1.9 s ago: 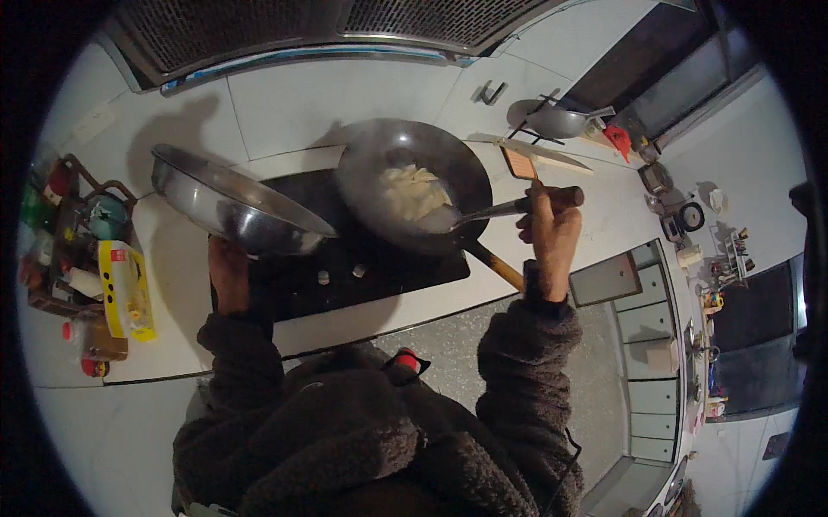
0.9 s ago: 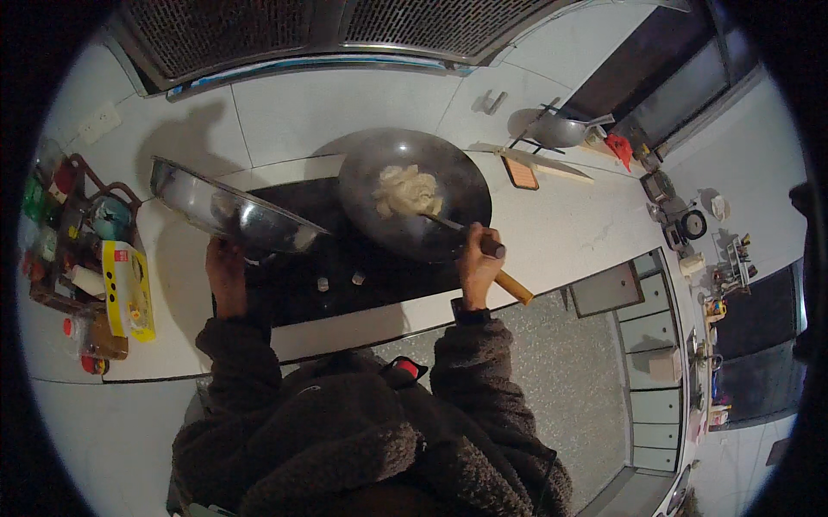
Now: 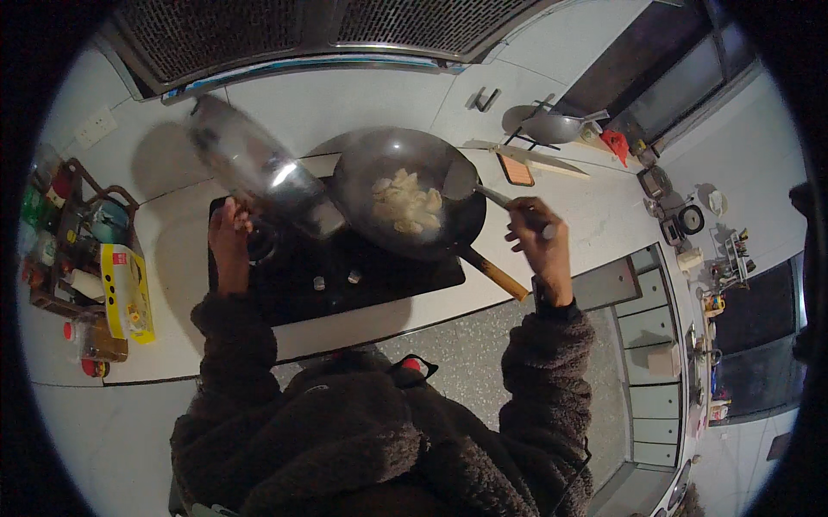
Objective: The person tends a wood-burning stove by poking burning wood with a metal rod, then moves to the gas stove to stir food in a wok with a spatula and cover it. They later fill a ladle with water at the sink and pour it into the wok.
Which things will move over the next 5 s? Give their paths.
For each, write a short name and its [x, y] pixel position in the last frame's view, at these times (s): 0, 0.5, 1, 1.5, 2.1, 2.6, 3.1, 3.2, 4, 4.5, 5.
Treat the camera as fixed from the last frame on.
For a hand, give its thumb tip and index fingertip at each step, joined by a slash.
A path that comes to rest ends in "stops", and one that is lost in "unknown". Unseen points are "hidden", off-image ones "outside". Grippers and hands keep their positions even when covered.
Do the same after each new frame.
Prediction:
steel wok lid: [263, 168] [398, 175] [410, 193] [409, 192] [412, 186] stops
metal spatula with wooden handle: [498, 199] [577, 226] [577, 228] [536, 205] [468, 191] [457, 200] [449, 201] [448, 200] [445, 207] [470, 232] hidden
left hand: [230, 205]/[236, 203] [395, 150]/[383, 142] [414, 161]/[403, 153] [421, 165]/[409, 157] [424, 166]/[412, 160] [423, 171]/[412, 163] [422, 166]/[413, 159] [422, 167]/[412, 160] [421, 164]/[412, 153] [460, 235]/[448, 242] [627, 348]/[640, 340]
right hand: [515, 216]/[514, 210] [584, 263]/[581, 256] [580, 270]/[575, 263] [511, 255]/[515, 245] [454, 266]/[447, 246] [435, 268]/[430, 248] [417, 267]/[416, 248] [418, 266]/[415, 248] [432, 268]/[434, 231] [528, 353]/[548, 332] [591, 447]/[610, 442]

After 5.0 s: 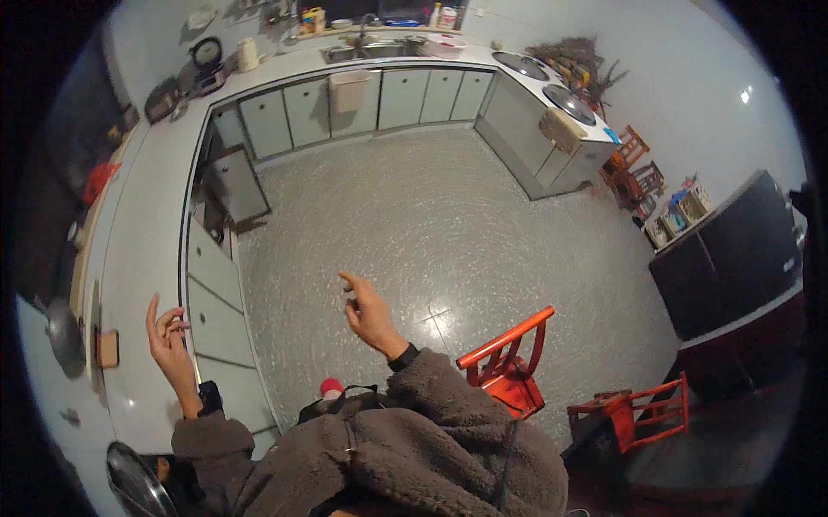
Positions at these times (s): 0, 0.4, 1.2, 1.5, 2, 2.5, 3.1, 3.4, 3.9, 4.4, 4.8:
large steel pot lid with loop handle: [568, 105] [568, 105] [568, 105] [568, 105] [568, 105] [567, 105] [568, 116] [569, 118] [551, 81] [518, 70] [518, 64]
left hand: [168, 323]/[160, 297] [364, 121]/[374, 115] [461, 89]/[462, 88] [470, 77]/[470, 77] [464, 64]/[462, 65] [472, 58]/[472, 58] [485, 56]/[484, 57] [480, 58]/[479, 59] [478, 57]/[477, 58] [463, 60]/[462, 62] [471, 60]/[470, 61]
right hand: [352, 304]/[344, 275] [479, 236]/[490, 222] [537, 154]/[542, 148] [539, 125]/[542, 122] [561, 94]/[562, 96] [580, 101]/[579, 104] [588, 108]/[586, 113] [590, 113]/[588, 116] [562, 75]/[561, 77] [522, 60]/[521, 63] [521, 56]/[520, 59]

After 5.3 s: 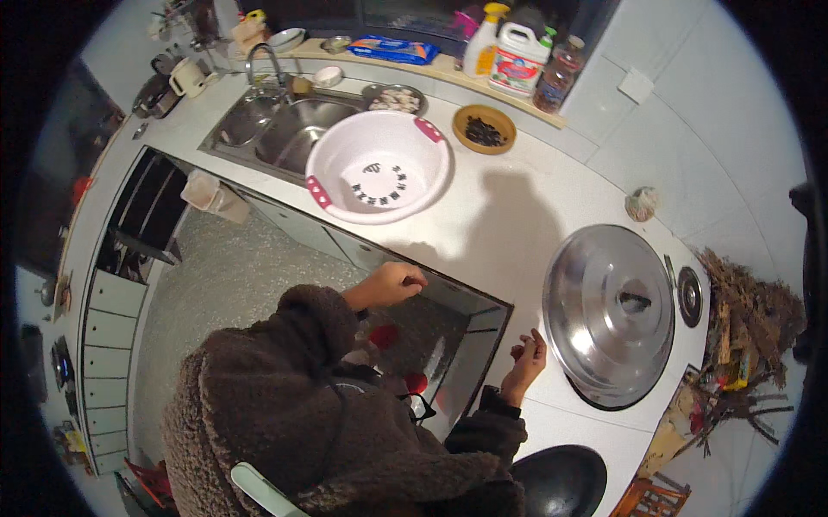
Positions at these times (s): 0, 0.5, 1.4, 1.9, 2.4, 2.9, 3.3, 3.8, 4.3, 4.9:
pink plastic basin: [378, 167] [378, 167] [496, 205] [549, 192] [559, 171] stops
left hand: [420, 288]/[419, 283] [250, 235]/[238, 245] [213, 233]/[201, 244] [219, 227]/[206, 238] [196, 227]/[191, 243] [127, 304]/[135, 307] [120, 352]/[122, 345] [121, 409]/[120, 405] [95, 397]/[94, 394] [65, 347]/[65, 346]
right hand: [531, 340]/[532, 331] [403, 257]/[399, 279] [475, 259]/[487, 257] [545, 233]/[554, 234] [425, 194]/[417, 193] [225, 195]/[221, 198] [162, 227]/[161, 230] [124, 231]/[133, 233] [117, 231]/[124, 236] [124, 245]/[132, 254]

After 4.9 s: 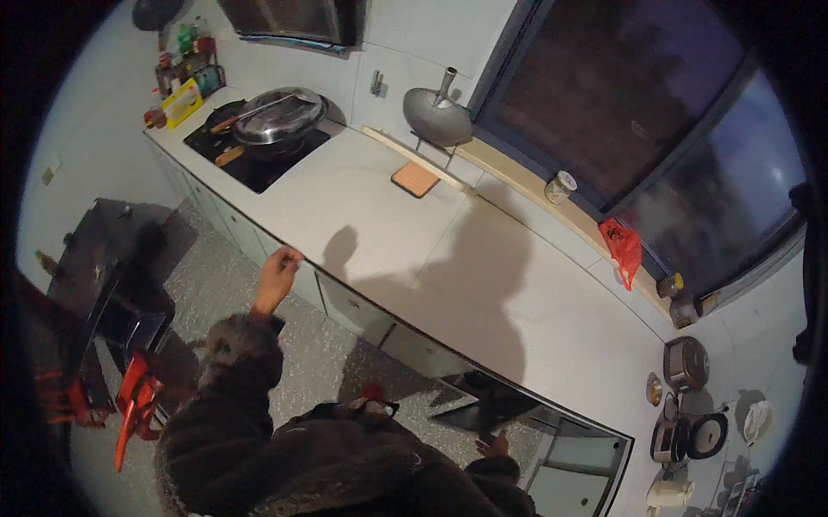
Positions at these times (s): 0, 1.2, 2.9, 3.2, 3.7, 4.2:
large metal water ladle: [437, 116] hidden hidden outside outside outside
pale green cabinet door: [479, 414] [489, 387] stops
left hand: [294, 259]/[298, 257] [512, 64]/[513, 62] outside outside outside outside
right hand: [506, 428]/[487, 432] [330, 493]/[334, 495] outside outside outside outside

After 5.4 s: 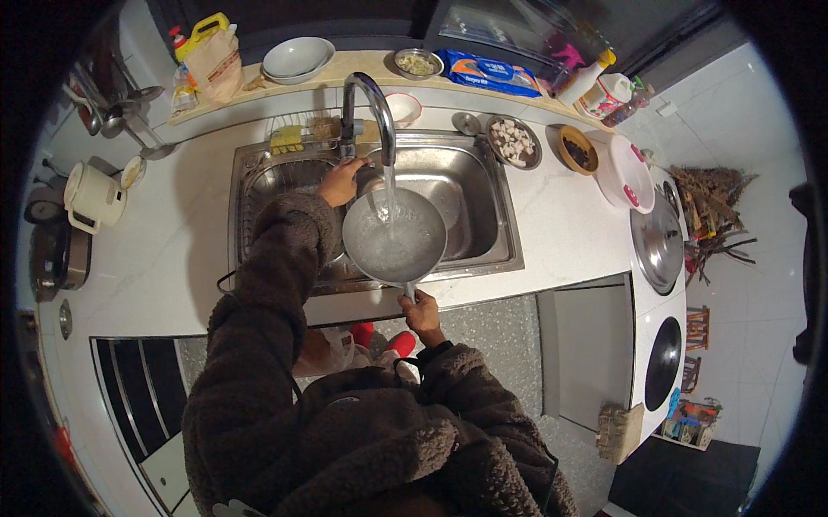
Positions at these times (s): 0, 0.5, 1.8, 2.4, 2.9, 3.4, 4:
large metal water ladle: [395, 237] [395, 238] [393, 243] [395, 242] [450, 260] [577, 351] [636, 399]
left hand: [350, 182]/[369, 158] [352, 181]/[366, 159] [365, 168]/[357, 162] [371, 154]/[354, 153] [351, 213]/[347, 231] [538, 301]/[528, 307] [617, 316]/[614, 316]
right hand: [401, 297]/[404, 301] [400, 298]/[404, 303] [399, 305]/[402, 305] [401, 306]/[402, 304] [451, 333]/[451, 332] [552, 407]/[548, 404] [611, 423]/[607, 425]

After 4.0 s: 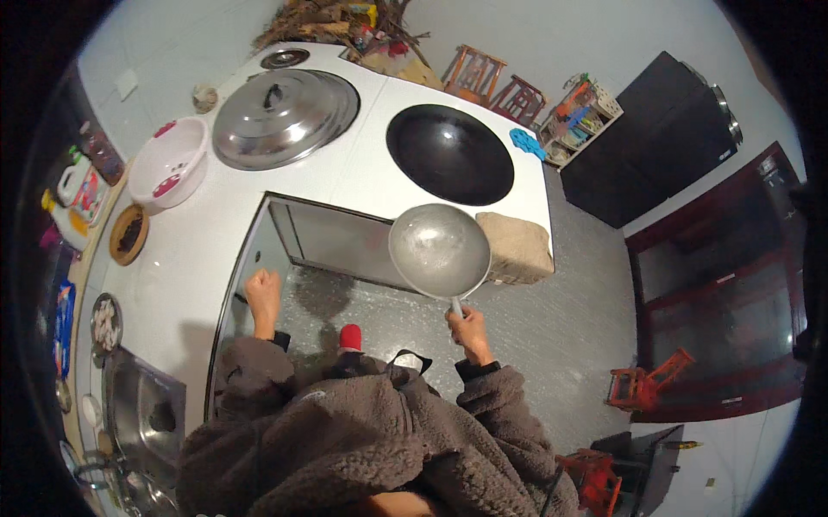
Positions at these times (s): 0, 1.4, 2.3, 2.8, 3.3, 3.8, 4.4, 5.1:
large metal water ladle: [439, 252] [497, 192] [493, 199] [495, 199] [494, 195] [491, 192] [478, 185] [477, 186]
left hand: [271, 274]/[262, 288] [327, 177]/[321, 189] [327, 180]/[318, 191] [327, 211]/[316, 202] [328, 206]/[320, 201] stops
right hand: [448, 314]/[448, 318] [507, 230]/[506, 236] [496, 238]/[495, 243] [494, 240]/[495, 246] [493, 236]/[493, 241] [491, 228]/[492, 233] [485, 220]/[490, 226] [484, 222]/[487, 228]

